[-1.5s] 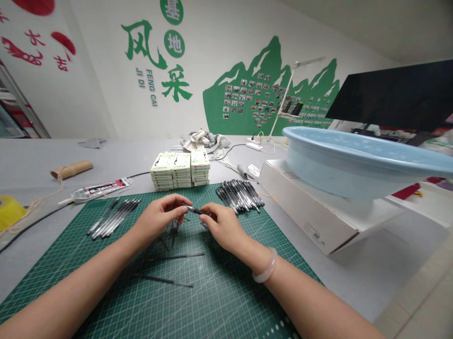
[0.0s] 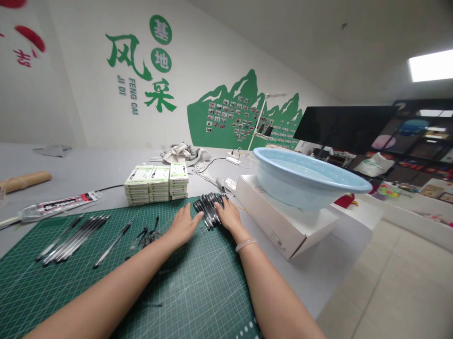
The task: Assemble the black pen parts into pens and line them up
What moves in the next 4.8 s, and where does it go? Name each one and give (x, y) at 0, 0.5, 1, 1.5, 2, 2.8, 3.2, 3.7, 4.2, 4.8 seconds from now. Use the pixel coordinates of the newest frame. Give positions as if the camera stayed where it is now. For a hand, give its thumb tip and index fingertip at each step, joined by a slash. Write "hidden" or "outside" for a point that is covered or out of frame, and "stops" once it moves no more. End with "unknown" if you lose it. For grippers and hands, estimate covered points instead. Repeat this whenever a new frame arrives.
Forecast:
black gel pen: (113, 245) (113, 245) (113, 245) (113, 245) (113, 245) (113, 245) (113, 245) (113, 245) (113, 245) (122, 233)
left hand: (201, 214)/(190, 204) (203, 203)/(190, 199) (204, 204)/(193, 199) (197, 196)/(198, 196) (193, 193)/(191, 194) (191, 196)/(189, 195) (186, 194)/(191, 196) (187, 196)/(191, 197) (125, 208)/(124, 207) (125, 232)/(118, 240)
right hand: (217, 204)/(224, 198) (214, 203)/(216, 195) (211, 204)/(213, 199) (201, 234)/(209, 201) (211, 204)/(213, 197) (213, 200)/(213, 195) (190, 260)/(186, 230) (198, 239)/(192, 233) (192, 236)/(185, 230) (186, 221)/(179, 218)

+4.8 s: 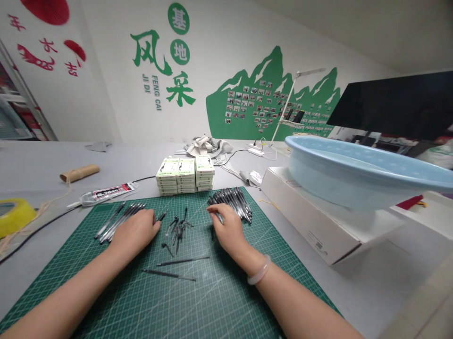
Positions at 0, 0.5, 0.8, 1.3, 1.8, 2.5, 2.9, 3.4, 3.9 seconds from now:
black gel pen: (157, 221) (183, 231) (150, 217) (143, 225) stops
black gel pen: hidden hidden hidden (136, 213) (195, 238) (210, 229) (200, 224) (198, 227) (194, 225)
clear pen cap with black clip: hidden hidden hidden hidden hidden (179, 227) (179, 214) (186, 217) (184, 217)
left hand: (159, 220)/(154, 226) (189, 220)/(186, 228) (154, 217)/(147, 222) (138, 216)/(132, 221) (198, 226)/(195, 234) (183, 228)/(181, 226) (179, 213)/(176, 209) (189, 217)/(185, 217) (182, 211)/(178, 211)
right hand: (214, 214)/(208, 210) (200, 220)/(196, 214) (203, 220)/(200, 215) (209, 216)/(204, 212) (198, 219)/(200, 224) (209, 208)/(209, 216) (194, 225)/(193, 232) (192, 228)/(196, 233) (190, 231)/(195, 228)

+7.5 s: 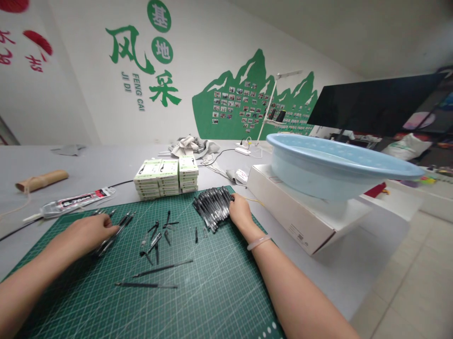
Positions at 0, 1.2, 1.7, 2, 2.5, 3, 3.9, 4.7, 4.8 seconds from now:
black gel pen: (116, 234) (116, 234) (116, 234) (116, 234) (116, 234) (116, 234) (116, 234) (116, 234) (128, 228)
black gel pen: hidden (119, 221) (120, 222) (118, 225) (113, 235) hidden hidden hidden hidden
small pen tip: hidden hidden hidden hidden (203, 201) (162, 223) (165, 226) (163, 220) (165, 220)
right hand: (234, 201)/(230, 197) (244, 189)/(241, 189) (241, 187)/(239, 188) (243, 190)/(239, 189) (206, 201)/(206, 199) (163, 222)/(170, 217) (162, 226)/(170, 224) (163, 221)/(166, 218) (166, 220)/(171, 217)

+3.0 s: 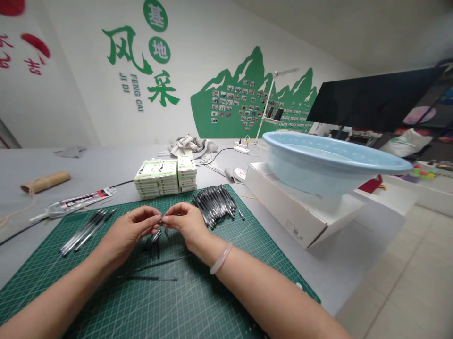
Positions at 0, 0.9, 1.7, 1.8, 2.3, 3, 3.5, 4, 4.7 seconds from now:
black gel pen: (125, 233) (125, 233) (125, 233) (130, 226) (154, 224) (156, 227) (159, 228) stops
small pen tip: (161, 219) (164, 222) (162, 217) (164, 217) (179, 209) (178, 208) (173, 216) stops
left hand: (163, 216)/(161, 216) (165, 220)/(165, 219) (146, 211)/(147, 207) (140, 216)/(134, 219) (157, 221)/(152, 226) (162, 226)/(156, 230) (162, 228)/(157, 231) stops
right hand: (162, 218)/(169, 214) (161, 222)/(169, 221) (162, 217)/(166, 215) (165, 216)/(170, 214) (179, 209)/(182, 207) (179, 207)/(181, 206) (172, 213)/(177, 218) (175, 209)/(182, 222) (174, 215)/(179, 221)

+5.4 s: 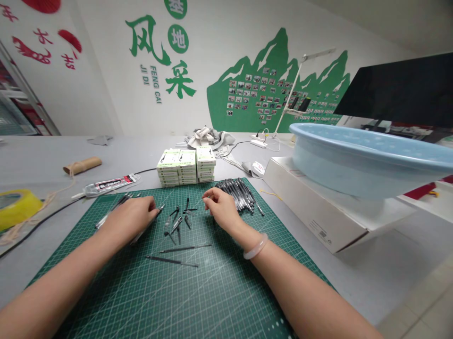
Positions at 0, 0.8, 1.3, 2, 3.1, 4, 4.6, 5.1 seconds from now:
black gel pen: (154, 215) (157, 220) (198, 217) (218, 204) (203, 212) hidden hidden hidden
black gel pen: hidden hidden (136, 215) (136, 215) (136, 215) (136, 215) (144, 209) (202, 216)
left hand: (161, 212)/(154, 216) (161, 215)/(154, 218) (194, 207)/(191, 215) (183, 207)/(183, 205) (189, 206)/(189, 205) (128, 196)/(121, 197) (152, 207)/(142, 211) (196, 210)/(191, 218)
right hand: (205, 198)/(203, 199) (204, 198)/(202, 199) (193, 213)/(194, 205) (214, 206)/(210, 200) (202, 217)/(199, 212) (239, 194)/(240, 192) (238, 192)/(239, 191) (204, 207)/(207, 213)

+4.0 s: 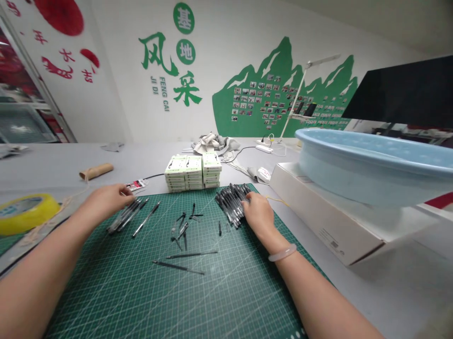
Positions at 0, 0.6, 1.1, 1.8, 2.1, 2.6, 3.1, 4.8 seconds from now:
black gel pen: (146, 219) (153, 213) (210, 222) (217, 222) (226, 216) (212, 219) (211, 220) hidden
clear pen cap with black clip: hidden hidden hidden (182, 217) (183, 196) (191, 201) (197, 208) hidden
left hand: (139, 200)/(132, 201) (160, 212)/(151, 215) (203, 216)/(199, 223) (188, 211)/(184, 213) (182, 195)/(184, 191) (185, 200)/(187, 196) (194, 203)/(194, 201) (142, 191)/(138, 193)
right hand: (246, 201)/(247, 199) (245, 198)/(246, 197) (212, 213)/(214, 219) (217, 208)/(220, 214) (220, 205)/(217, 211) (209, 216)/(203, 223) (207, 217)/(203, 225) (242, 199)/(243, 201)

